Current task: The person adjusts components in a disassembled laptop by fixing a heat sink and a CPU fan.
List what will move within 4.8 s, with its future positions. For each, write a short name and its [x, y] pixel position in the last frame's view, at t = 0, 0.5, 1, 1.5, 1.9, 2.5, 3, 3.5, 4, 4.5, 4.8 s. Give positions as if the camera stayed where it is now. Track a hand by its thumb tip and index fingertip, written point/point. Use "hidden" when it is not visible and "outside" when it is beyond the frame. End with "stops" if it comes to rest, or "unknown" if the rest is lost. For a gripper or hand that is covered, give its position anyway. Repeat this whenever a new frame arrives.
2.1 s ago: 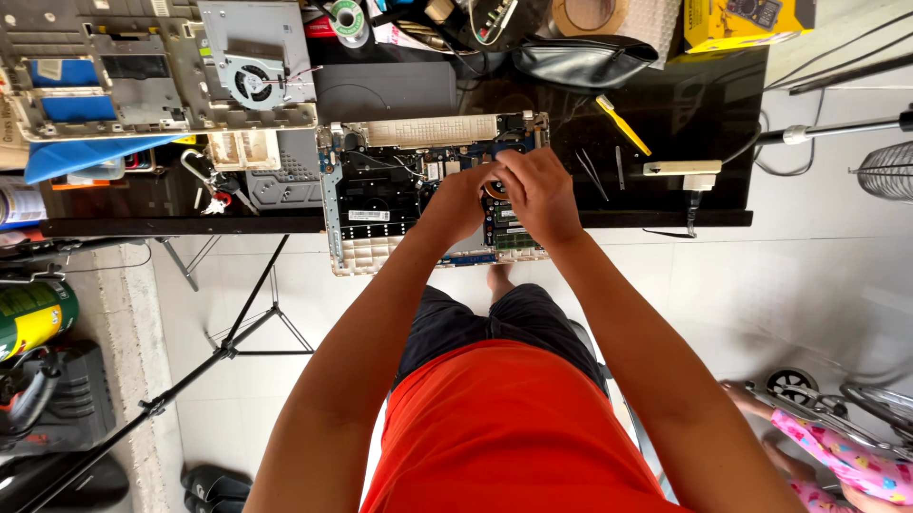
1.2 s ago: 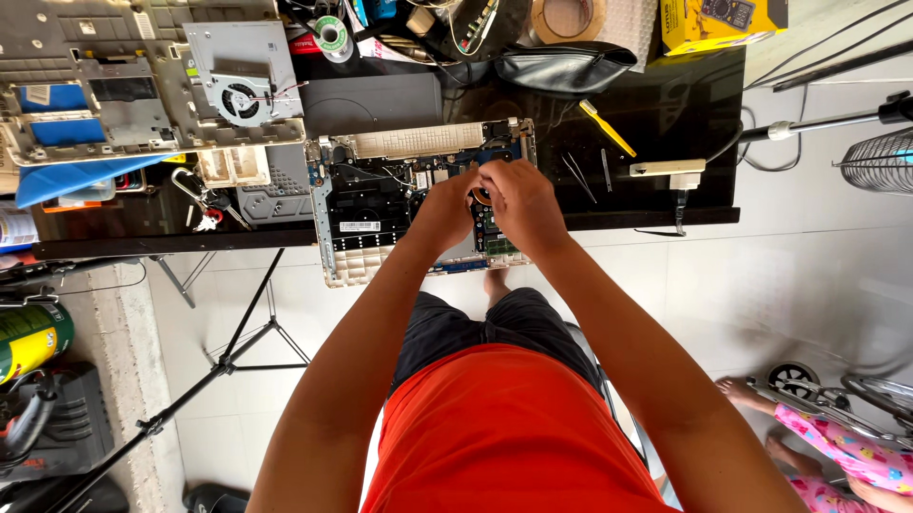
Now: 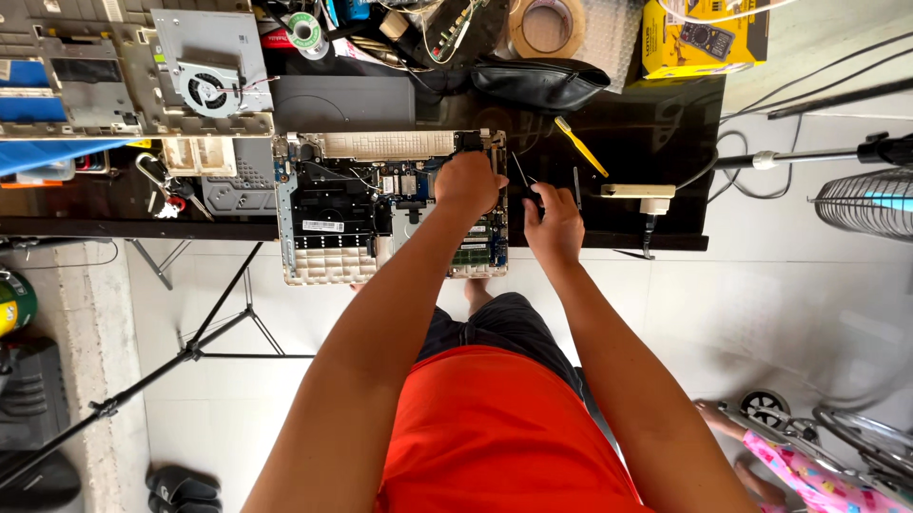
gray laptop CPU fan: [207, 90] [207, 90] [207, 90] [207, 90] [207, 90] [211, 91] [217, 98] [318, 110] [481, 163] [474, 157] [482, 144]
black-handled screwdriver: [531, 188] [524, 181] [511, 162] [511, 171] [512, 178] [511, 187] [511, 187] [511, 187] hidden hidden hidden
left hand: [500, 177]/[480, 185] [490, 178]/[479, 179] [449, 208]/[452, 206] [451, 207]/[450, 207] [371, 231]/[376, 207] [249, 114]/[172, 73] [259, 119]/[183, 75] [346, 140]/[293, 79] [480, 193]/[487, 126] [453, 162]/[461, 126] [463, 148]/[468, 114]
right hand: [528, 202]/[535, 190] [526, 197]/[534, 180] [488, 191]/[505, 188] [488, 191]/[500, 189] [519, 186]/[512, 189] [394, 223]/[393, 208] [380, 192]/[380, 182] [441, 183]/[431, 167] [497, 178]/[506, 150] [490, 174]/[493, 159] [501, 166]/[498, 155]

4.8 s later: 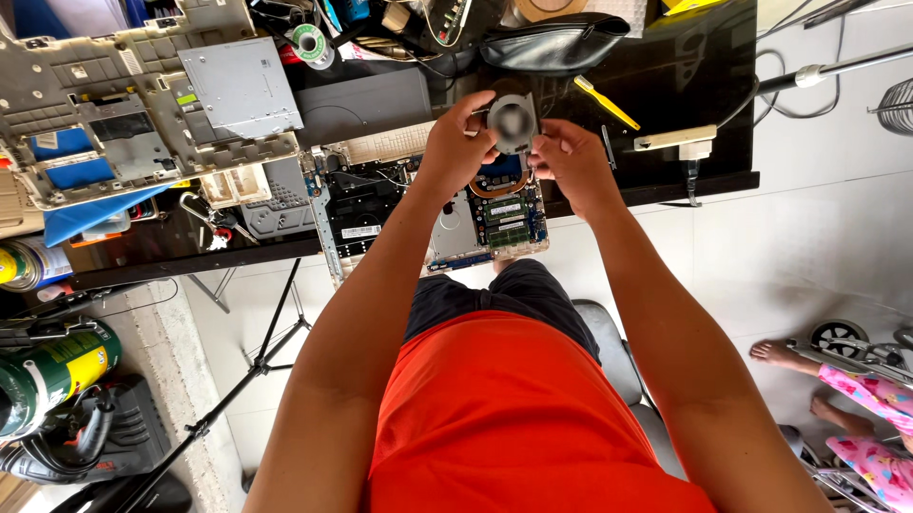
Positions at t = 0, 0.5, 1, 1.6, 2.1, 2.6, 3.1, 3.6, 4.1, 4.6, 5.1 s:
gray laptop CPU fan: [511, 123] [513, 142] [516, 151] [512, 152] [495, 151] stops
left hand: [492, 131]/[491, 94] [466, 152]/[477, 122] [459, 161]/[473, 122] [459, 156]/[470, 118] [459, 155]/[476, 123] [489, 175]/[485, 137] [487, 173]/[485, 136] [491, 176]/[490, 140] stops
right hand: [534, 141]/[528, 129] [537, 154]/[536, 146] [537, 164]/[540, 151] [536, 166]/[538, 154] [520, 164]/[524, 151] [533, 170]/[532, 159] [526, 170]/[529, 163] [529, 170]/[529, 162] [528, 171]/[530, 164] [522, 171]/[520, 147] [511, 169]/[511, 155]

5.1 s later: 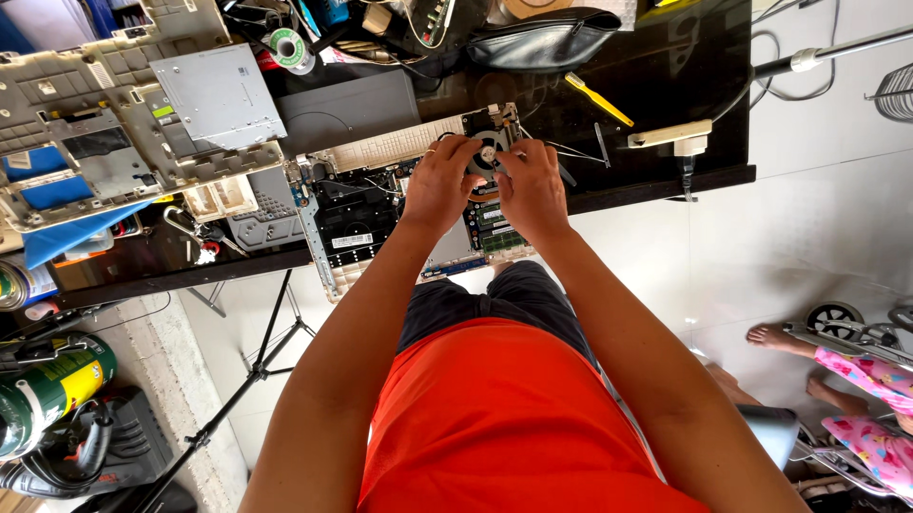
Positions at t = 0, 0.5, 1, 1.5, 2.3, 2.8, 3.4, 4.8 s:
left hand: [481, 177]/[479, 143] [449, 169]/[463, 135] [440, 165]/[455, 132] [441, 164]/[454, 131] [461, 169]/[472, 136] [473, 174]/[472, 135] stops
right hand: [500, 172]/[499, 158] [477, 182]/[465, 135] [480, 181]/[465, 137] [480, 175]/[464, 140] [503, 171]/[480, 137] [509, 170]/[485, 132] [508, 173]/[490, 137] [514, 163]/[503, 123]

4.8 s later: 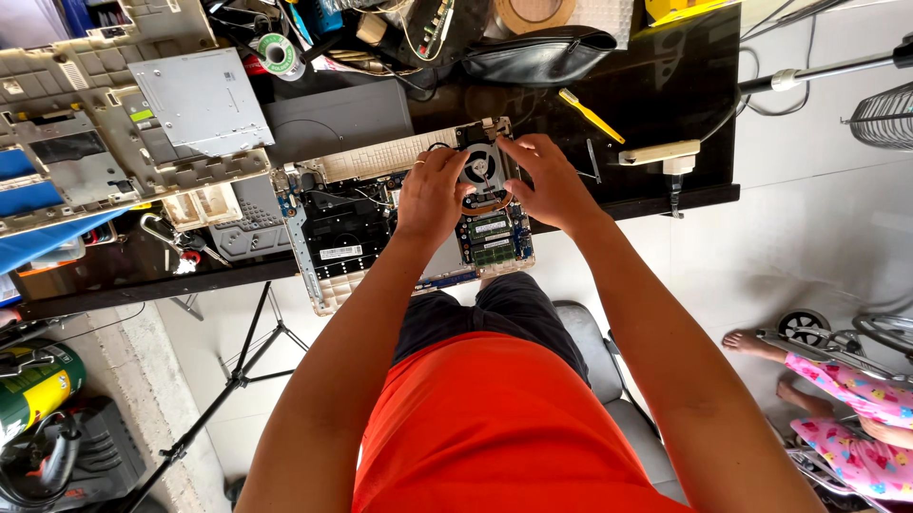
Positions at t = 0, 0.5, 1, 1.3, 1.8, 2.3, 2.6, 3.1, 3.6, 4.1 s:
left hand: [468, 186]/[466, 155] [470, 186]/[464, 147] [470, 187]/[466, 149] [469, 184]/[464, 150] [472, 184]/[463, 156] [464, 168]/[463, 147] [450, 151]/[448, 138] [450, 153]/[460, 161] [453, 152]/[452, 149] [449, 151]/[455, 149]
right hand: [508, 179]/[498, 140] [507, 185]/[501, 130] [509, 181]/[496, 136] [503, 180]/[492, 135] [503, 183]/[493, 135] [504, 186]/[489, 146] [501, 182]/[479, 150] stops

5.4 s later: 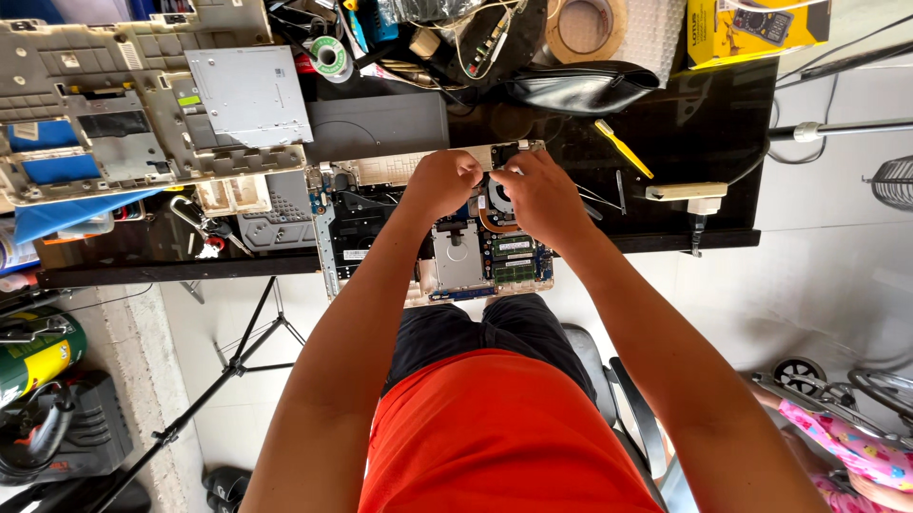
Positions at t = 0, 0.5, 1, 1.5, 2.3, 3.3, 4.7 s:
left hand: [476, 174]/[481, 171] [478, 184]/[483, 184] [481, 193]/[483, 192] [479, 184]/[485, 181] [478, 188]/[477, 181] [484, 201]/[484, 197] [492, 204]/[487, 184]
right hand: [507, 185]/[494, 175] [509, 200]/[500, 179] [506, 204]/[495, 182] [510, 201]/[498, 181] [503, 202]/[498, 174] [502, 202]/[498, 176] [535, 213]/[531, 191]

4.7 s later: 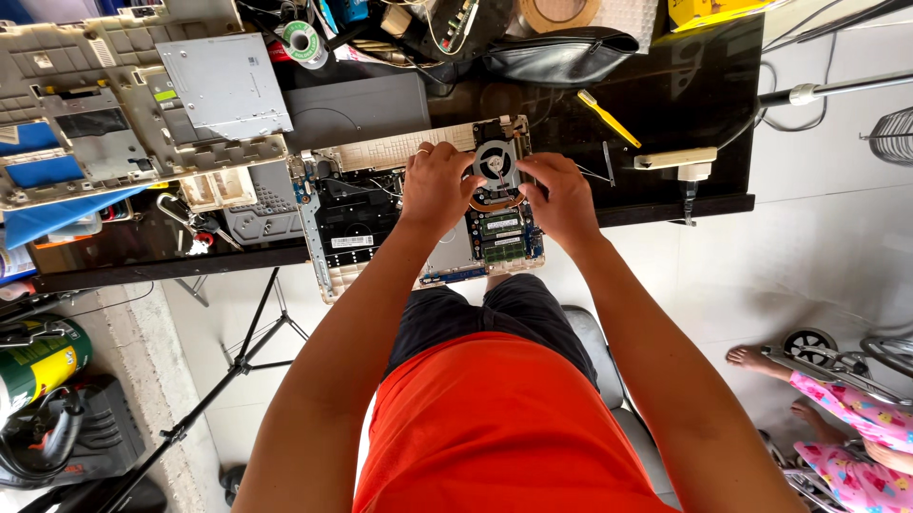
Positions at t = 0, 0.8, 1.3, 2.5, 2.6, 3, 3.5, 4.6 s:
open laptop chassis with motherboard: [419, 208] [419, 208] [419, 208] [419, 208] [419, 208] [420, 210] [427, 213] [464, 266]
black-handled screwdriver: [568, 174] [568, 174] [552, 169] [394, 199] [404, 196] [482, 175] [540, 188] [573, 245]
left hand: [478, 179]/[472, 160] [477, 190]/[470, 157] [432, 221]/[425, 197] [271, 272]/[274, 263] [282, 272]/[282, 262] [325, 267]/[328, 265] [322, 273]/[335, 265] [352, 331]/[360, 319]
right hand: [522, 186]/[516, 163] [605, 167]/[599, 149] [562, 186]/[564, 169] [440, 182]/[436, 177] [457, 171]/[454, 170] [529, 141]/[515, 142] [537, 186]/[536, 183] [568, 244]/[564, 240]

